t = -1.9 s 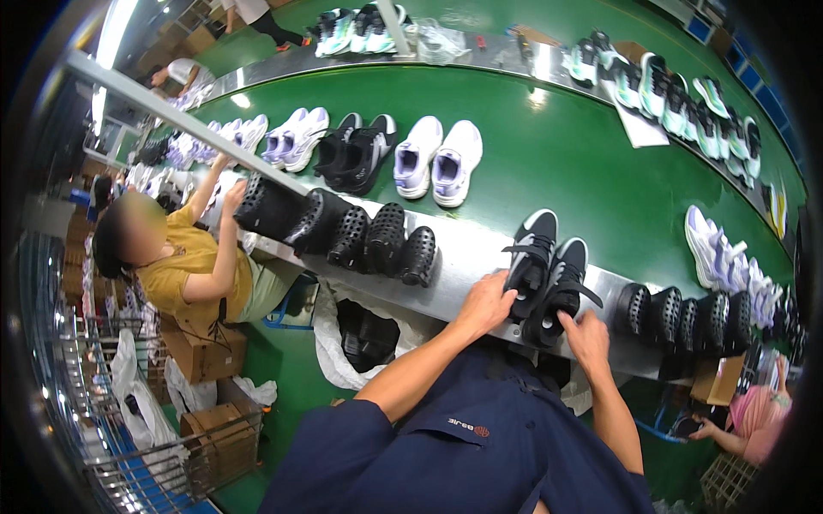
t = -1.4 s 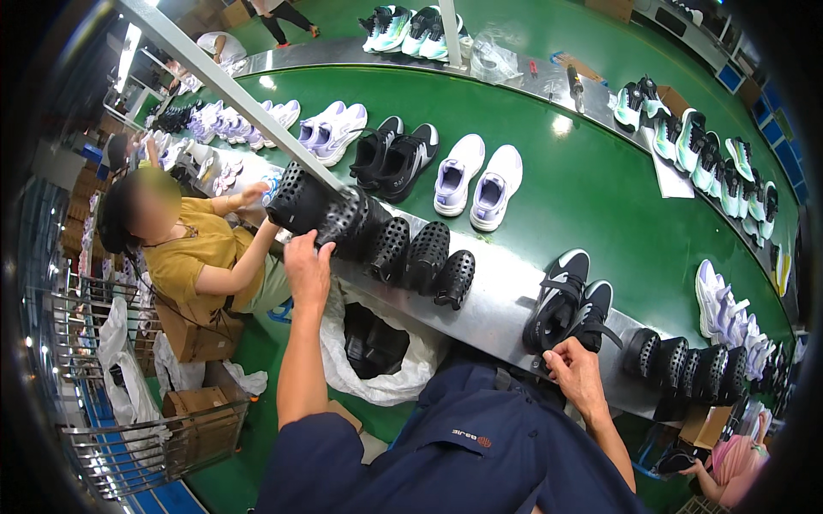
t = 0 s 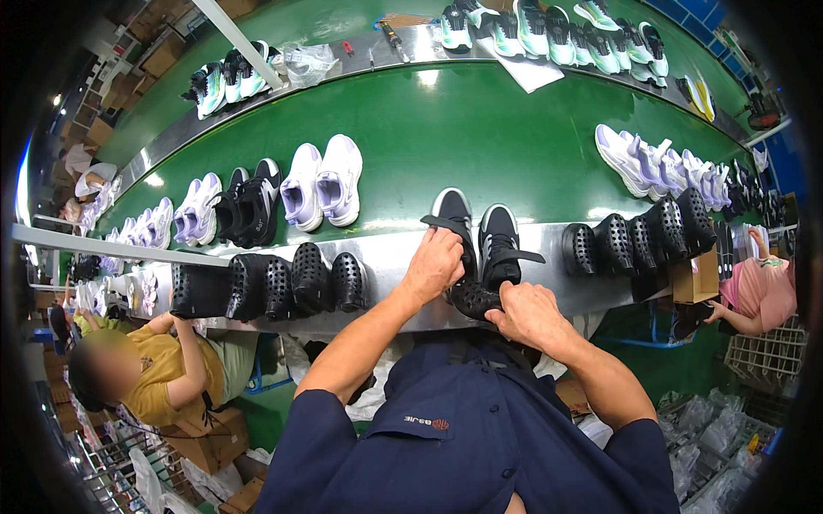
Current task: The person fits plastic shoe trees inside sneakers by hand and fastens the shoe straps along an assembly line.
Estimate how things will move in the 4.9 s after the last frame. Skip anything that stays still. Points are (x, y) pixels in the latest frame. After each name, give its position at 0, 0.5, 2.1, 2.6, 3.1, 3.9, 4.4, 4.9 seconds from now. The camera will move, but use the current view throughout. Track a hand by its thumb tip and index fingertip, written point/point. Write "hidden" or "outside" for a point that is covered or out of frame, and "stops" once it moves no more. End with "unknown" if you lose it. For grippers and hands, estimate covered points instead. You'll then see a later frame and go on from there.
black and grey strap sneaker: (453, 238) (436, 251) (440, 254) (440, 253) (440, 253) (438, 230) (416, 177) (416, 177)
black and grey strap sneaker: (500, 248) (500, 248) (500, 248) (508, 256) (508, 251) (479, 239) (456, 175) (456, 175)
white and lilac sneaker: (621, 161) (621, 161) (621, 161) (621, 161) (621, 161) (621, 161) (621, 161) (600, 159)
white and lilac sneaker: (644, 166) (644, 166) (644, 166) (644, 166) (644, 166) (644, 166) (640, 160) (626, 164)
black perforated plastic shoe tree: (473, 299) (451, 266) (440, 269) hidden hidden hidden hidden hidden
left hand: (461, 263)/(460, 255) (444, 247)/(439, 247) (423, 281)/(420, 274) (456, 316)/(454, 305) (509, 285)/(508, 278) (460, 299)/(460, 280) (454, 244)/(455, 220) (442, 288)/(443, 282)
right hand: (489, 314)/(510, 302) (465, 280)/(478, 257) (448, 287)/(462, 280) (517, 295)/(527, 293) (502, 291)/(514, 288) (496, 285)/(503, 281) (612, 181)/(621, 181) (616, 176)/(630, 173)

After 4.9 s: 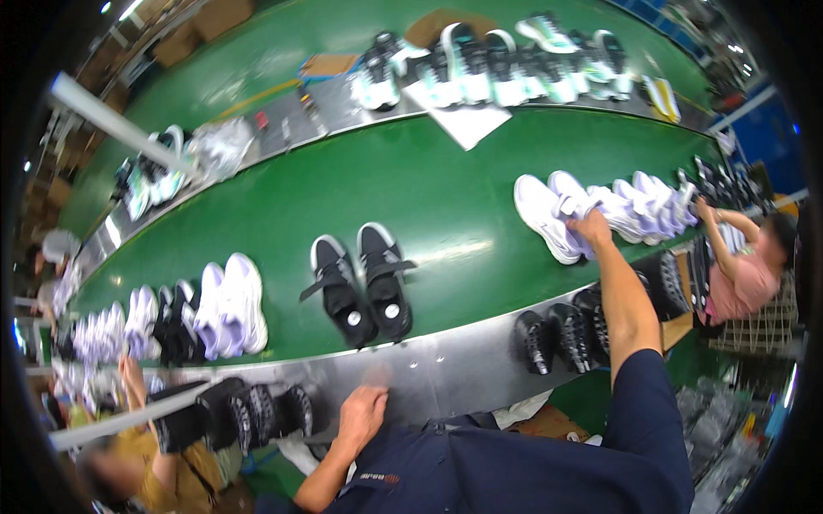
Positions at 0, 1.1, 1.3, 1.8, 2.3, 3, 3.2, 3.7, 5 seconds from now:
white and lilac sneaker: (547, 220) (411, 404) (406, 400) (411, 404) stops
white and lilac sneaker: (579, 212) (445, 366) (441, 373) (455, 382) (453, 372) (453, 369) (468, 353) (468, 350) (448, 394)
black perforated plastic shoe tree: (631, 295) (631, 295) (631, 295) (631, 295) (631, 295) (466, 396) (478, 376) (473, 354) hidden
left hand: (383, 397)/(383, 391) (430, 386)/(417, 349) (439, 377)/(423, 358) (446, 334)/(436, 343) (444, 361)/(433, 350) (450, 362)/(444, 355) (476, 364)/(469, 357) (464, 367)/(451, 327) (226, 445)/(205, 443)
right hand: (568, 225)/(584, 215) (435, 383)/(451, 369) (461, 383)/(475, 367) (472, 368)/(477, 364) (613, 335)/(643, 326) (477, 413)/(492, 412) (474, 392)/(490, 390) (476, 367)/(491, 355) (424, 428)/(432, 419)

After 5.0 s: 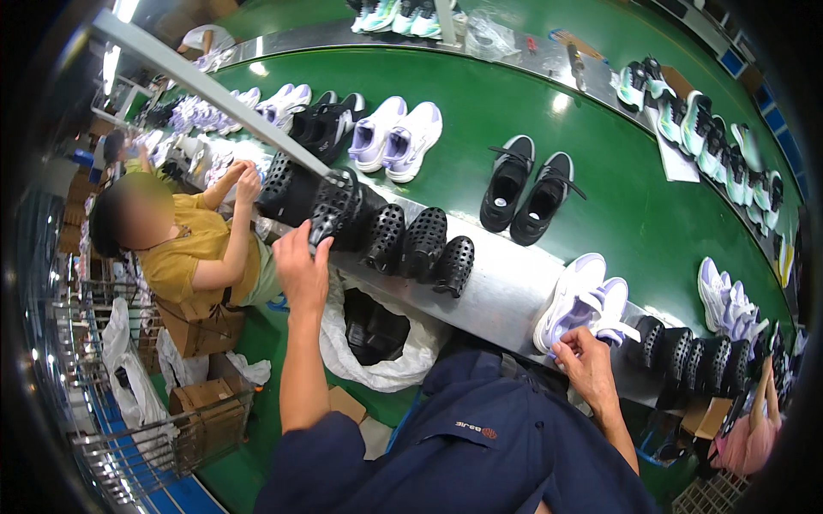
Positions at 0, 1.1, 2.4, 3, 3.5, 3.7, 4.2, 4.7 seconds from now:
white and lilac sneaker: (570, 302) (574, 296) (557, 290) (553, 294) (560, 297) (560, 300) (552, 305) (562, 312)
black perforated plastic shoe tree: (332, 208) (569, 350) (554, 300) hidden hidden hidden hidden hidden
left hand: (331, 245)/(310, 227) (567, 302)/(566, 281) (537, 311)/(543, 275) (534, 307)/(537, 284) (543, 311)/(560, 284) (562, 314)/(571, 307) (526, 327)/(519, 292) (504, 311)/(537, 282)
right hand: (553, 345)/(560, 343) (574, 368)/(590, 372) (551, 310)/(580, 299) (568, 301)/(576, 284) (578, 302)/(576, 289) (596, 299)/(582, 294) (587, 309)/(579, 299) (577, 350)/(580, 340)

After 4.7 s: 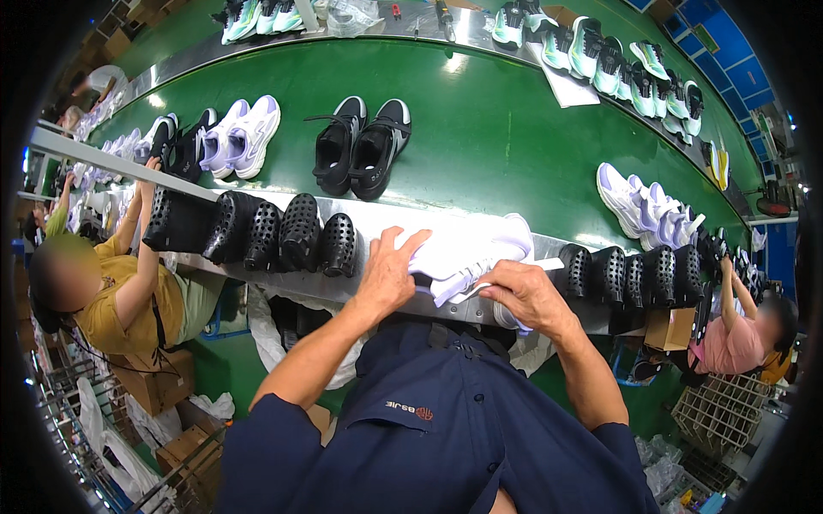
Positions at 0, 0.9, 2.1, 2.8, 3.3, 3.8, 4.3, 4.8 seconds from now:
white and lilac sneaker: (460, 258) (435, 288) (434, 240) stops
white and lilac sneaker: (517, 257) (517, 257) (517, 257) (509, 274) (510, 270) (499, 262) stops
left hand: (401, 272)/(427, 234) (410, 273)/(456, 246) (428, 266)/(435, 260) (477, 275)/(475, 266) (502, 296)/(482, 294) (485, 285)/(466, 286) (471, 277)/(463, 285) (467, 275)/(462, 283)
right hand: (483, 295)/(484, 284) (450, 296)/(460, 295) (445, 282)/(452, 288) (499, 294)/(498, 279) (477, 293)/(482, 299) (476, 289)/(477, 293) (508, 256)/(503, 269) (489, 284)/(485, 293)

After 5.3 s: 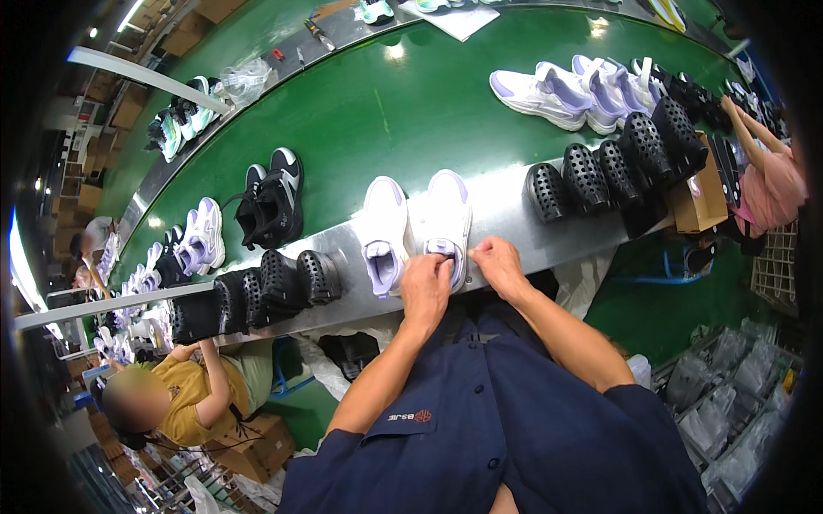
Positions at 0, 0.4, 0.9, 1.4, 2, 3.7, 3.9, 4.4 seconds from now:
white and lilac sneaker: (383, 235) (383, 235) (389, 237) (372, 206) (299, 179) stops
white and lilac sneaker: (446, 229) (447, 229) (436, 228) (413, 195) (337, 164) stops
white and lilac sneaker: (535, 99) (535, 99) (535, 99) (535, 99) (535, 99) (415, 243) stops
white and lilac sneaker: (574, 96) (574, 96) (574, 96) (574, 96) (574, 105) (456, 212) (452, 213) (466, 213)
black perforated plastic shoe tree: (647, 149) (647, 149) (647, 149) (647, 149) (647, 149) (647, 149) (648, 150) (485, 232)
left hand: (449, 261)/(439, 262) (433, 257)/(432, 246) (403, 299)/(410, 283) (410, 248)/(404, 232) (332, 232)/(328, 214) (441, 215)/(436, 208) (438, 212)/(433, 206) (475, 208)/(468, 207)
right hand: (469, 253)/(475, 255) (457, 257)/(465, 251) (451, 252)/(458, 242) (459, 238)/(470, 225) (584, 112)/(587, 110) (648, 174)/(678, 172) (649, 175)/(673, 180) (489, 244)/(515, 250)

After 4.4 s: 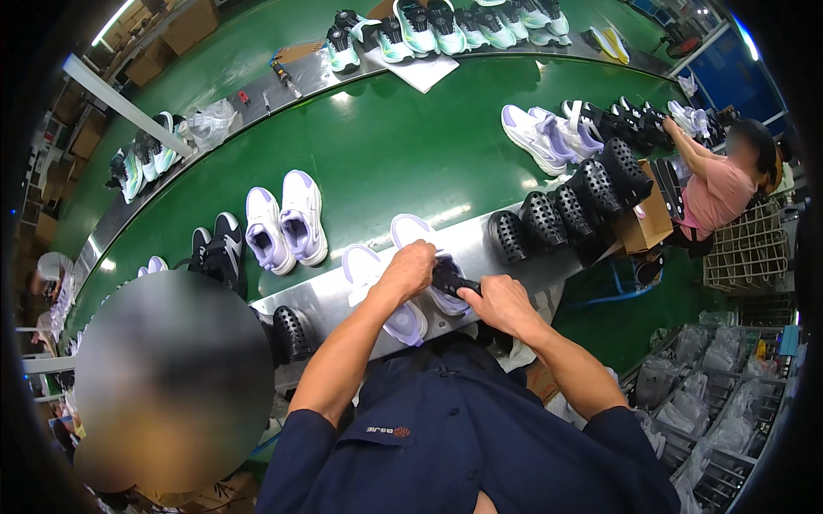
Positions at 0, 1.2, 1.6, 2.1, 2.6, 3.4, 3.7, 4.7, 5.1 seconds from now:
white and lilac sneaker: (383, 298) (404, 269) (410, 263) (410, 263) (410, 263) (400, 270) (395, 272) (403, 284) (394, 277)
white and lilac sneaker: (431, 263) (446, 267) (444, 273) (449, 260) (449, 260) (449, 260) (449, 260) (455, 260) (429, 263)
black perforated plastic shoe tree: (204, 360) (204, 360) (204, 360) (313, 308) (417, 324) (423, 280) (412, 281) hidden hidden
left hand: (440, 258)/(432, 257) (406, 300)/(385, 277) (228, 380)/(211, 380) (316, 352)/(287, 337) (409, 294)/(401, 283) (402, 275)/(405, 262) (399, 278)/(390, 257) (399, 328)/(389, 312) (437, 335)/(435, 313)
right hand: (457, 290)/(481, 294) (456, 284)/(468, 269) (457, 319)/(470, 319) (362, 309)/(363, 303) (430, 345)/(453, 317) (427, 296)/(430, 285) (417, 293)/(423, 271) (460, 295)/(474, 288) (449, 291)/(454, 274)

